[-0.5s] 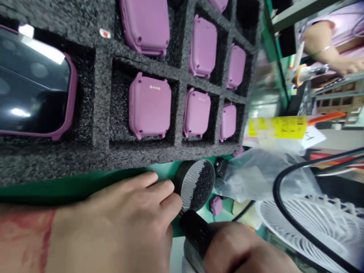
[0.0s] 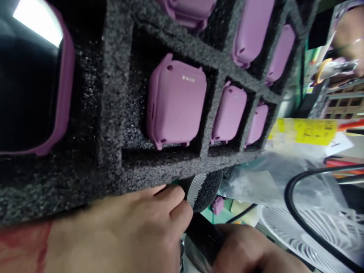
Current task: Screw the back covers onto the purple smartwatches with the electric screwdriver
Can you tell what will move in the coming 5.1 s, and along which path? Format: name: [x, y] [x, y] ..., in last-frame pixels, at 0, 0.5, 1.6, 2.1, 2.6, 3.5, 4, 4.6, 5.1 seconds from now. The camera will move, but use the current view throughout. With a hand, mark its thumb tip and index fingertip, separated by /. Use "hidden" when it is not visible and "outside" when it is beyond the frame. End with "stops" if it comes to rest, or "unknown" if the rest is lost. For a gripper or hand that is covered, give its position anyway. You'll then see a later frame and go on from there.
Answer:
purple smartwatch: hidden hidden hidden hidden hidden [188, 233] hidden hidden [210, 238]

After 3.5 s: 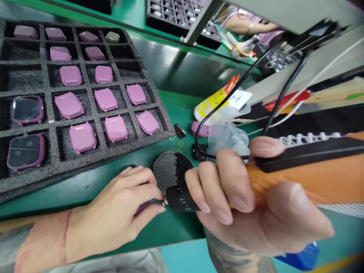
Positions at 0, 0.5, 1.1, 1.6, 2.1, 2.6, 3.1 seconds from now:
orange electric screwdriver: hidden hidden [362, 160] [359, 159] [362, 162] hidden [253, 186]
purple smartwatch: [146, 205] hidden hidden [156, 199] [152, 203] [149, 206] [139, 200]
left hand: [158, 201]/[160, 209] [176, 195]/[178, 200] [168, 194]/[161, 211] [173, 187]/[176, 188] [172, 184]/[172, 194] [149, 204]/[157, 195] [139, 210]/[149, 205]

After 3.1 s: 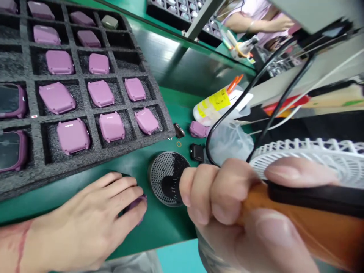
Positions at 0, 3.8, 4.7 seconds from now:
purple smartwatch: [134, 203] [137, 213] [137, 205]
left hand: [135, 213]/[145, 207] [143, 227]/[158, 192] [138, 211]/[148, 204]

